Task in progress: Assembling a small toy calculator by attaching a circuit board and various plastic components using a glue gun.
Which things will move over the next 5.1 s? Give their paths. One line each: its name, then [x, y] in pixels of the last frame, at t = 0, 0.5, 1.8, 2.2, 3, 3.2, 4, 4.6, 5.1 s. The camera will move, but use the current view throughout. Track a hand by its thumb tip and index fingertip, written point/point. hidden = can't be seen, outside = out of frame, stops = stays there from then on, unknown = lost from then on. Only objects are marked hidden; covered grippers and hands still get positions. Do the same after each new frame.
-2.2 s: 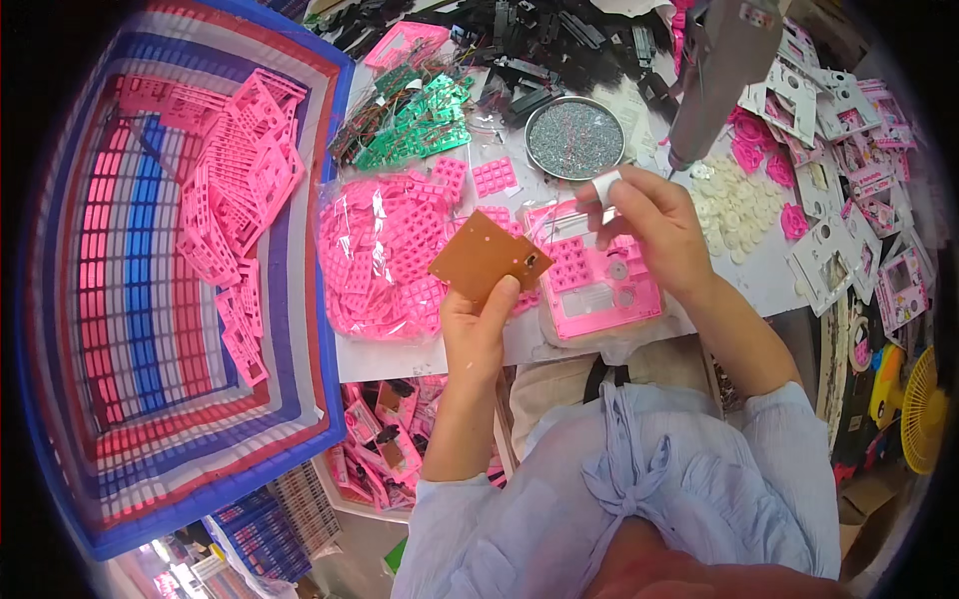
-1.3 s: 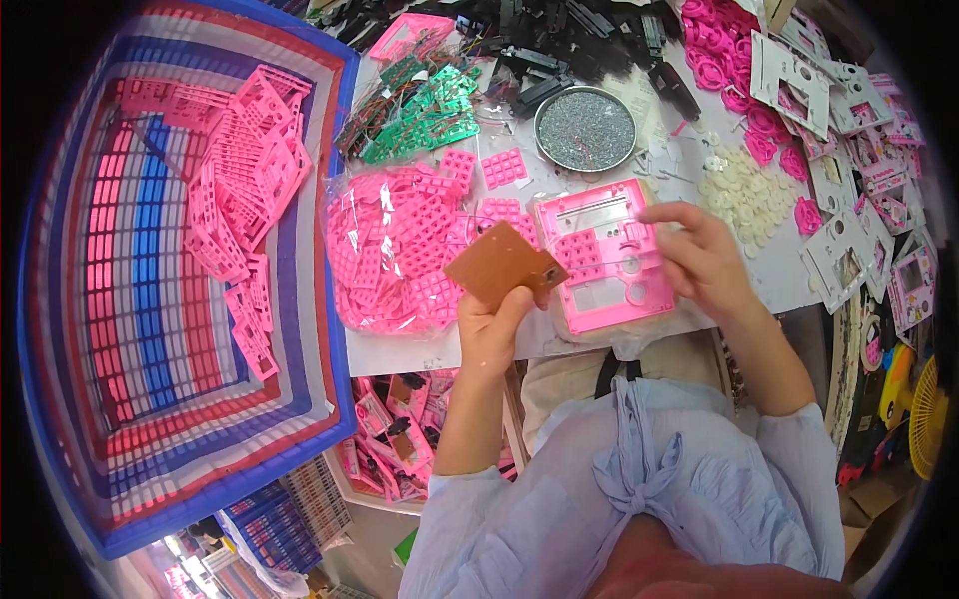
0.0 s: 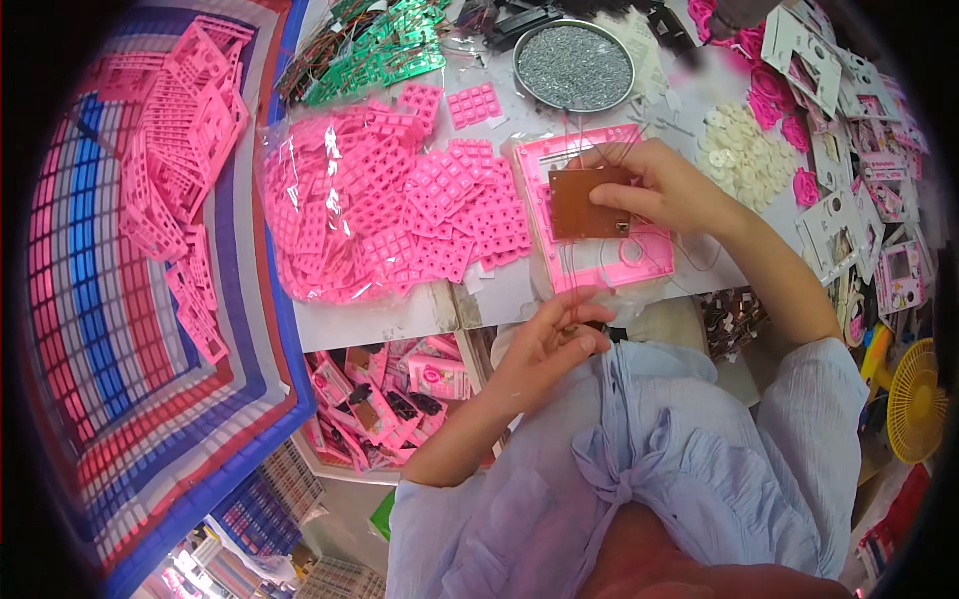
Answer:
brown circuit board with wires: [589, 202] [570, 204] stops
gray electric screwdriver: [737, 15] [737, 15] [737, 15] [753, 39] [807, 170] [766, 119] [730, 102] [806, 147] [717, 172]
left hand: [589, 339]/[592, 288] [567, 293]/[554, 247] [563, 48]/[548, 50] [599, 79]/[591, 76] [595, 239]/[589, 235] [573, 233]/[562, 229] [578, 241]/[571, 237] [584, 131]/[585, 115] [565, 49]/[561, 50]
right hand: [597, 201]/[575, 176] [584, 201]/[572, 145] [613, 255]/[581, 209] outside [681, 219]/[676, 153] [638, 156]/[638, 127] [604, 165]/[610, 122] [685, 198]/[674, 147] [586, 231]/[601, 196]

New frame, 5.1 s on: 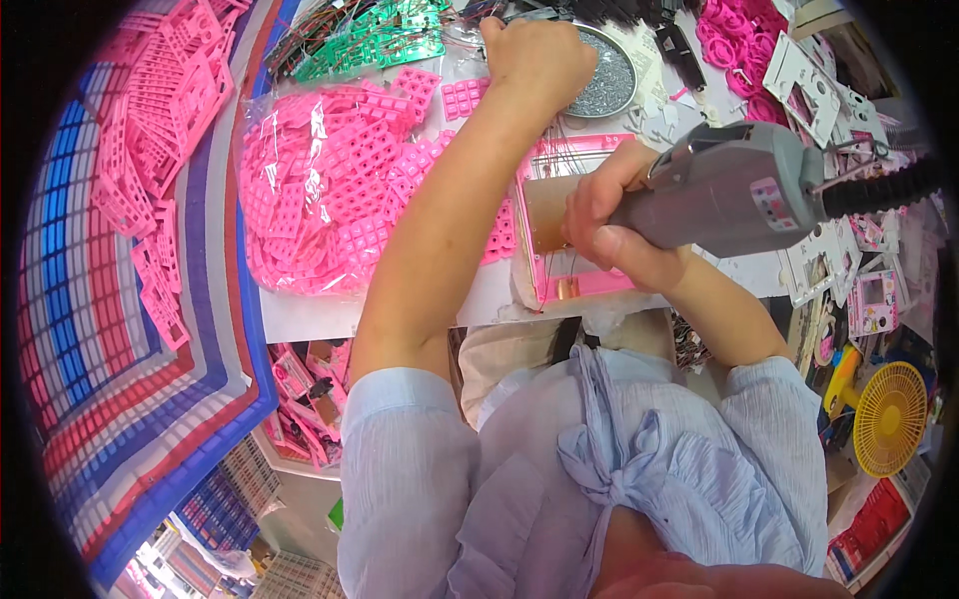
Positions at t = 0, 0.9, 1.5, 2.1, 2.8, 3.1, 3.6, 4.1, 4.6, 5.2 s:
gray electric screwdriver: [719, 192] [761, 188] [660, 122] [727, 35] stops
small orange switch board: [566, 288] [566, 288] hidden hidden [557, 239] [571, 236] [565, 248] [567, 236] [562, 265] [559, 250]
left hand: [568, 52]/[562, 52] [555, 251]/[549, 246] [579, 292]/[563, 284] [570, 290]/[570, 285] [554, 253]/[553, 226] [543, 254]/[538, 226] [556, 257]/[550, 257] [567, 261]/[563, 260] [557, 246]/[561, 240] [552, 259]/[558, 239]
right hand: [583, 238]/[600, 204] [612, 247]/[615, 192] [508, 181]/[532, 160] [569, 241]/[541, 213] [570, 238]/[564, 222] [583, 231]/[576, 218] [579, 243]/[576, 223] [582, 260]/[585, 243] [579, 280]/[578, 263] [581, 286]/[573, 267]

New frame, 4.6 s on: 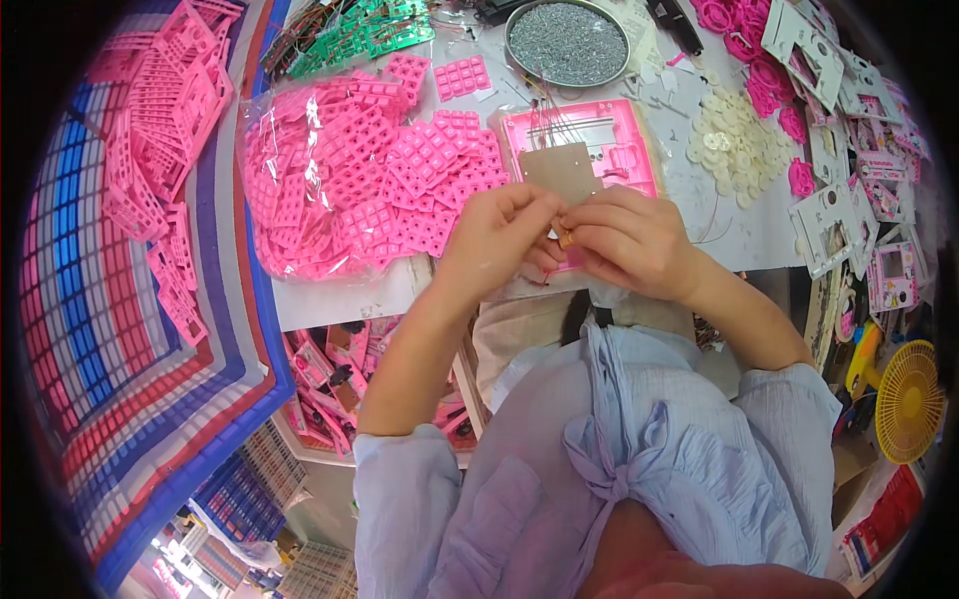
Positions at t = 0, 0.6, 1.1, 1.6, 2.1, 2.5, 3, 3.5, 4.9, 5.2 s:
left hand: [560, 216]/[565, 211] [557, 230]/[560, 209] [524, 240]/[496, 213] [503, 197]/[520, 208] [559, 226]/[579, 239] [599, 238]/[603, 237] [605, 272]/[607, 258] [601, 278]/[632, 255] [552, 122]/[520, 102] [551, 115]/[548, 99]
right hand: [584, 250]/[581, 232] [588, 257]/[578, 238] [602, 277]/[577, 245] [584, 266]/[564, 227] [614, 253]/[607, 221] [628, 252]/[622, 223] [648, 274]/[655, 267] [656, 276]/[642, 240] [562, 190]/[557, 174] [590, 140]/[567, 116]

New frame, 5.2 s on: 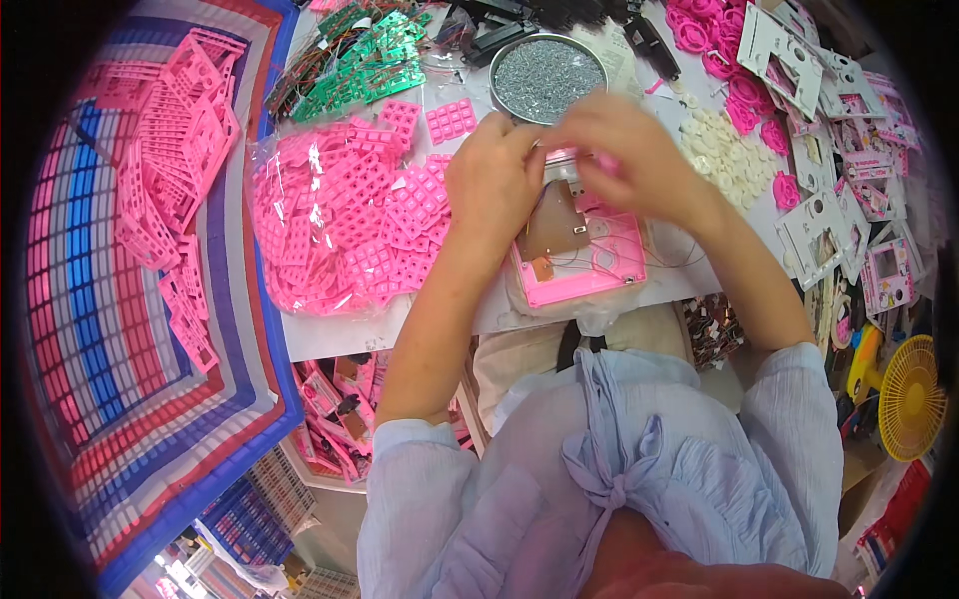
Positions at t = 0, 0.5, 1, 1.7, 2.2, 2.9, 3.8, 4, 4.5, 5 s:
left hand: [538, 153]/[534, 138] [540, 167]/[535, 147] [567, 186]/[562, 177] [572, 187]/[566, 179] [560, 172]/[554, 171] [561, 192]/[576, 183] [560, 186]/[571, 174] [562, 188]/[573, 177] [565, 197]/[577, 187] [501, 151]/[508, 131]
right hand: [573, 177]/[550, 155] [586, 177]/[576, 161] [601, 226]/[602, 220] [601, 222]/[595, 205] [594, 208]/[597, 199] [608, 212]/[616, 206] [597, 195]/[587, 181] [613, 209]/[596, 196] [623, 204]/[606, 190] [616, 219]/[597, 198]

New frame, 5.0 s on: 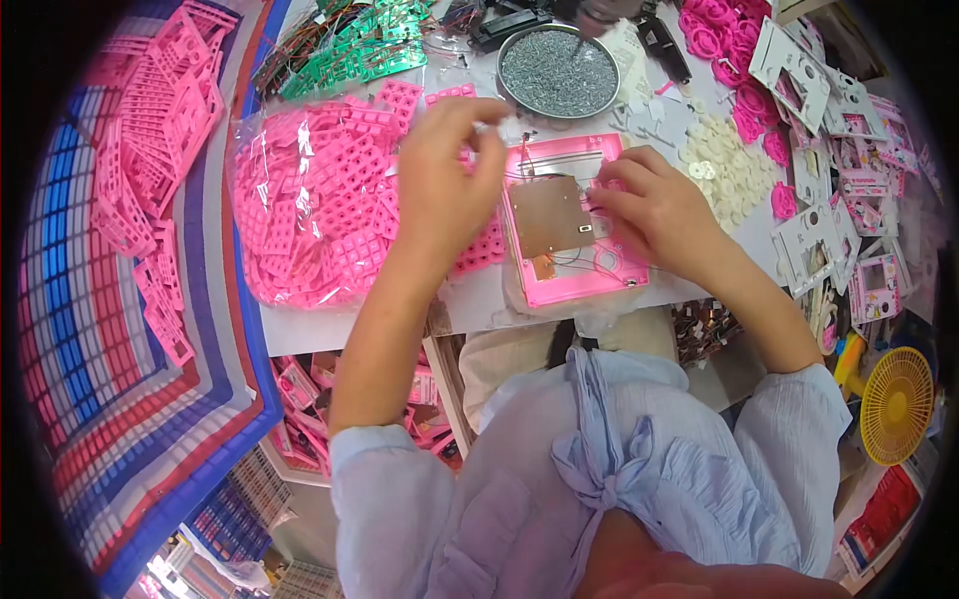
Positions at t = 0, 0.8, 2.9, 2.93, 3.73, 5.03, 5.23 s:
black plastic mechanism: hidden hidden [575, 239] [576, 244] [557, 238] [569, 216] [569, 210]
left hand: [505, 143]/[513, 122] [545, 192]/[539, 186] [529, 185]/[525, 178] [529, 186]/[525, 179] [523, 185]/[520, 179] [539, 203]/[539, 193] [534, 202]/[533, 192]
right hand: [616, 219]/[599, 197] [573, 192]/[569, 171] [620, 257]/[610, 209] [619, 236]/[613, 188] [642, 208]/[641, 194] [601, 236]/[584, 189] [598, 235]/[577, 188]

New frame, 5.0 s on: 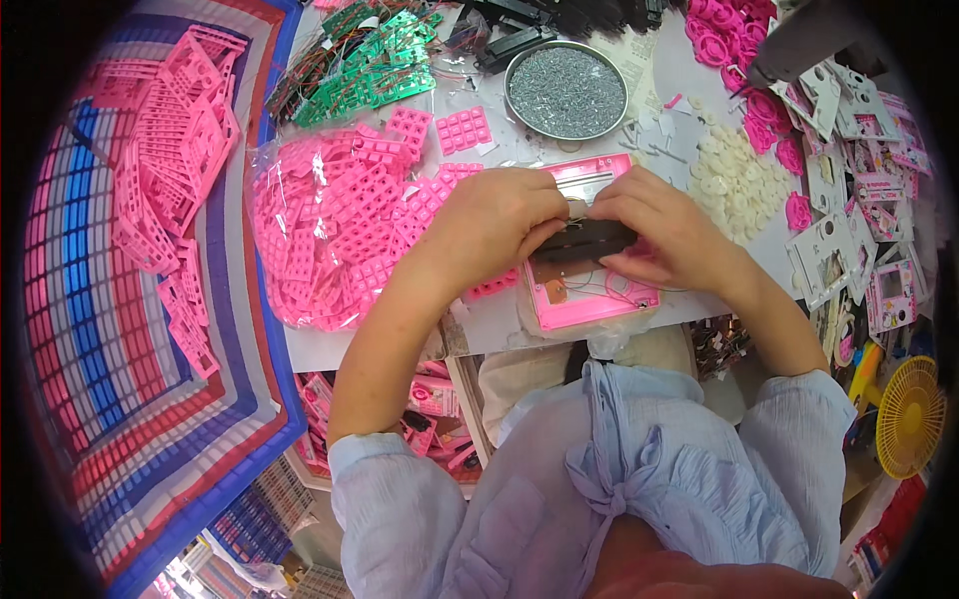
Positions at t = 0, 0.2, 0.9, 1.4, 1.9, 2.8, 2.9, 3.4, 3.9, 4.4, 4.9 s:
gray electric screwdriver: [802, 40] [802, 40] [802, 40] [802, 40] [748, 45] [794, 76] [799, 85] [866, 263] [817, 220] [761, 223] [734, 232]
left hand: [551, 228]/[551, 217] [547, 227]/[545, 216] [560, 218]/[552, 217] [558, 166]/[546, 160] [574, 96]/[553, 94] [572, 97]/[559, 95] [604, 119]/[586, 116] [607, 265]/[608, 261] [577, 260]/[556, 220] [580, 266]/[561, 226] [580, 264]/[564, 228]
right hand: [614, 259]/[595, 213] [610, 257]/[588, 213] [614, 255]/[585, 227] [649, 237]/[649, 183] [732, 21]/outside [719, 89]/[678, 38] [732, 95]/[699, 46] [777, 309]/[757, 226] [669, 247]/[677, 189] [601, 241]/[613, 199] [574, 256]/[588, 218]

